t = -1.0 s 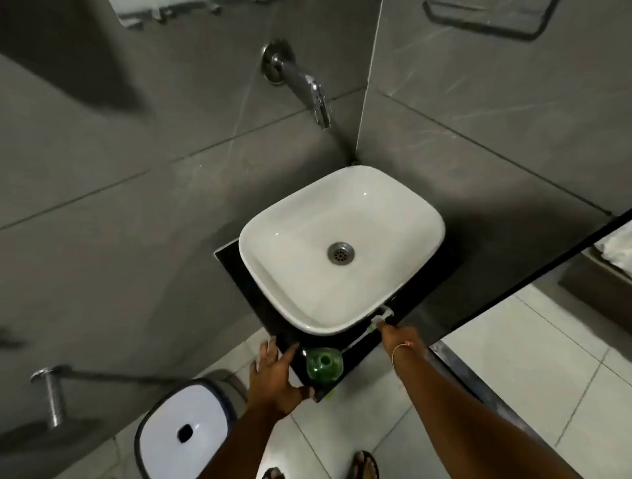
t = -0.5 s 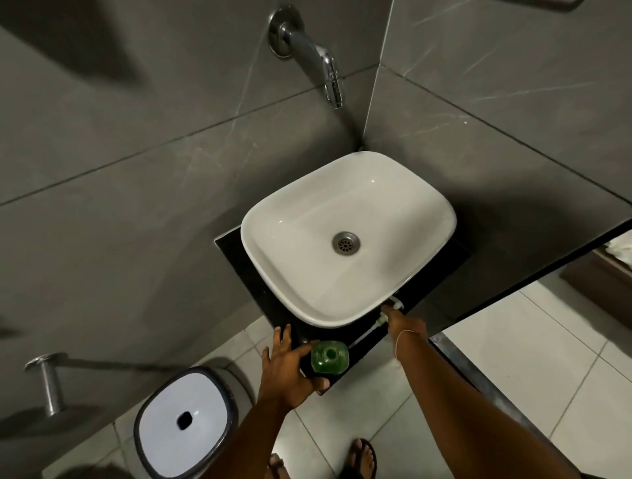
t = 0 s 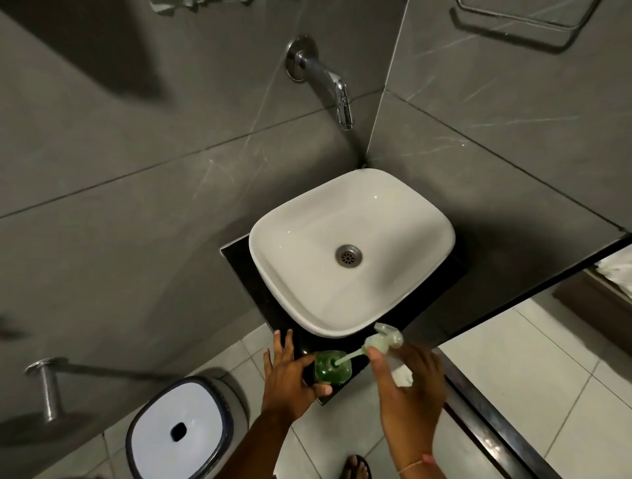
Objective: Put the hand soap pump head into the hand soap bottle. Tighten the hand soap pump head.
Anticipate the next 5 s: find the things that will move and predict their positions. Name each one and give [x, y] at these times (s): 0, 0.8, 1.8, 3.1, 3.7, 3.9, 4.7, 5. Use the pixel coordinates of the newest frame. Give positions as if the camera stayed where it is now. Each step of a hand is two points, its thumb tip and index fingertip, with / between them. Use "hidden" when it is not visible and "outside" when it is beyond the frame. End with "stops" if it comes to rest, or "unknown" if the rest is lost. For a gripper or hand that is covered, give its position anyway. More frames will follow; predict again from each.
white soap pump head with tube: [381, 340] [335, 356] [340, 363] [335, 356] [339, 357] [340, 360] stops
right hand: [369, 353]/[379, 351] [326, 369]/[342, 365] [312, 368]/[343, 359] [317, 368]/[338, 359] [318, 369]/[335, 351] [316, 369]/[342, 364] [320, 373]/[336, 362] [346, 370]/[350, 350]

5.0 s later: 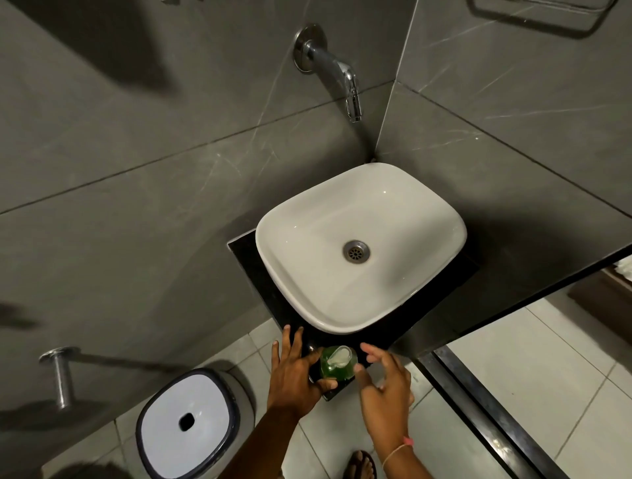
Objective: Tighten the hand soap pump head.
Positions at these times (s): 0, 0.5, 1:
right hand: [352, 368]/[356, 347] [342, 351]/[341, 343] [346, 348]/[341, 338]

